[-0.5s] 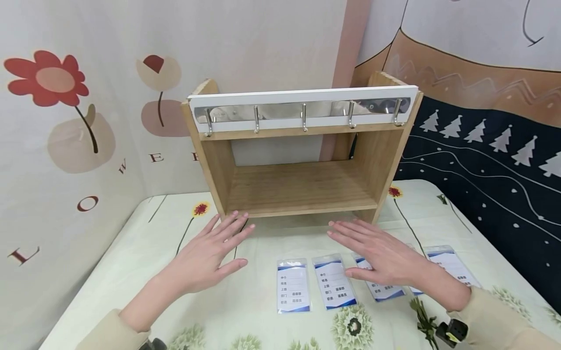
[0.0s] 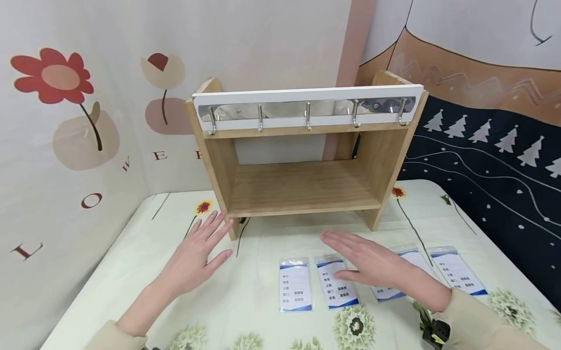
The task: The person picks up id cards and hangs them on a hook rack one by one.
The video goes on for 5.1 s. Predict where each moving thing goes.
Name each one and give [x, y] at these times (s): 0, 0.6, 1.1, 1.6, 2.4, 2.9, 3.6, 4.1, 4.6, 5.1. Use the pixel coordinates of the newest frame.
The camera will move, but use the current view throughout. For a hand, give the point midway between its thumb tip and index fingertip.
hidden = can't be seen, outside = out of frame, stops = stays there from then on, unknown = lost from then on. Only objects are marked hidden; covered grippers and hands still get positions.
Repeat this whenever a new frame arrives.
blue and white ID card in clear sleeve: [295, 285] [295, 285] [295, 285] [295, 285] [295, 285] [295, 284] [295, 284] [294, 277] [294, 268] [291, 259]
left hand: [224, 237] [214, 235] [210, 234] [220, 232] stops
right hand: [320, 258] [306, 267] [300, 269] [294, 267] [291, 271] [291, 272] [288, 269] [287, 257] [289, 247] [286, 239]

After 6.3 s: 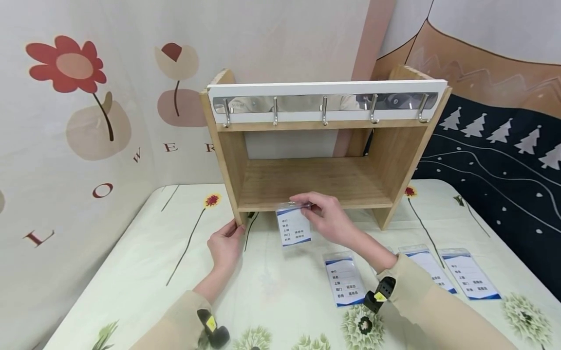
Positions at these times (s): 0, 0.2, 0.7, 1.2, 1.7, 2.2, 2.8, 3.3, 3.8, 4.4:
blue and white ID card in clear sleeve: [294, 225] [293, 220] [298, 195] [294, 191] [285, 183] [275, 175] [262, 171] [251, 168] [239, 165] [230, 159]
right hand: [288, 207] [289, 201] [297, 178] [293, 172] [285, 164] [277, 159] [263, 154] [252, 150] [239, 146] [230, 140]

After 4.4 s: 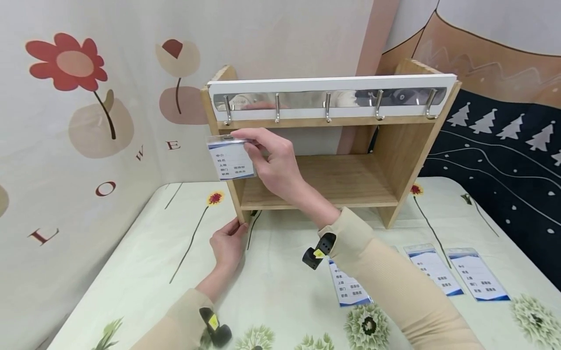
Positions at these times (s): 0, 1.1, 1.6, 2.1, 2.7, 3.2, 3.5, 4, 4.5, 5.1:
right hand: [231, 139] [227, 124] [230, 126] [269, 164] [304, 215] [330, 242] [337, 247] [335, 253] stops

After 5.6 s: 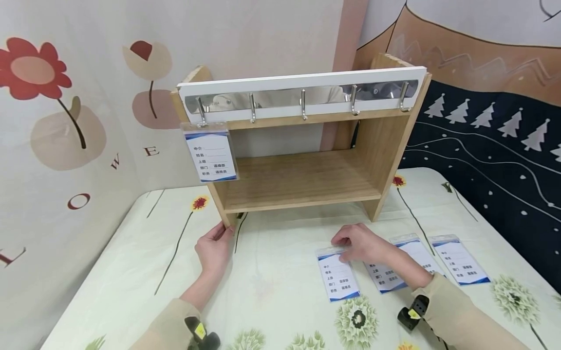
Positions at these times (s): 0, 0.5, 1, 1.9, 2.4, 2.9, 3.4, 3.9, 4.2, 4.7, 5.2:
blue and white ID card in clear sleeve: [337, 274] [336, 273] [336, 273] [334, 272] [332, 270] [329, 267] [327, 265] [325, 265] [323, 264] [319, 259] [315, 255]
right hand: [328, 253] [328, 254] [329, 253] [326, 250] [323, 248] [321, 245] [319, 241] [318, 241] [316, 240] [314, 237] [312, 235]

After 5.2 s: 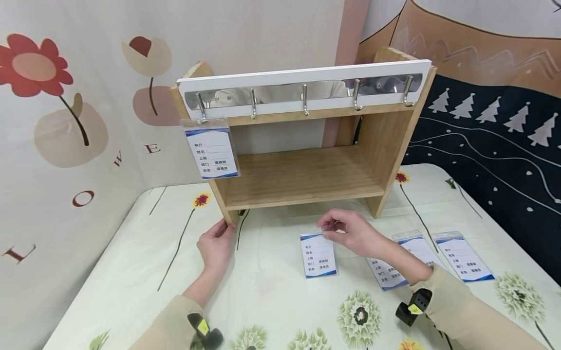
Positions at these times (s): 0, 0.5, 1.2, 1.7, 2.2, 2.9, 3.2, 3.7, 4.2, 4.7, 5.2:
blue and white ID card in clear sleeve: [317, 253] [315, 249] [306, 238] [298, 234] [291, 224] [283, 214] [281, 209] [277, 203] [273, 197] [270, 189] [262, 172]
right hand: [314, 233] [312, 231] [303, 222] [296, 218] [290, 207] [284, 198] [282, 193] [279, 187] [275, 180] [271, 170] [263, 152]

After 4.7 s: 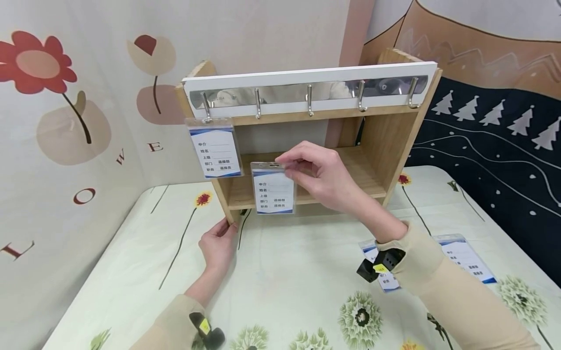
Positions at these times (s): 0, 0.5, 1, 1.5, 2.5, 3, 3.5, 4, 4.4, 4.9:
blue and white ID card in clear sleeve: [273, 189] [266, 172] [261, 156] [256, 151] [260, 153] [257, 152] [262, 146] stops
right hand: [274, 170] [267, 152] [262, 133] [260, 124] [259, 117] [260, 117] [263, 130] [302, 173] [334, 213] [360, 229]

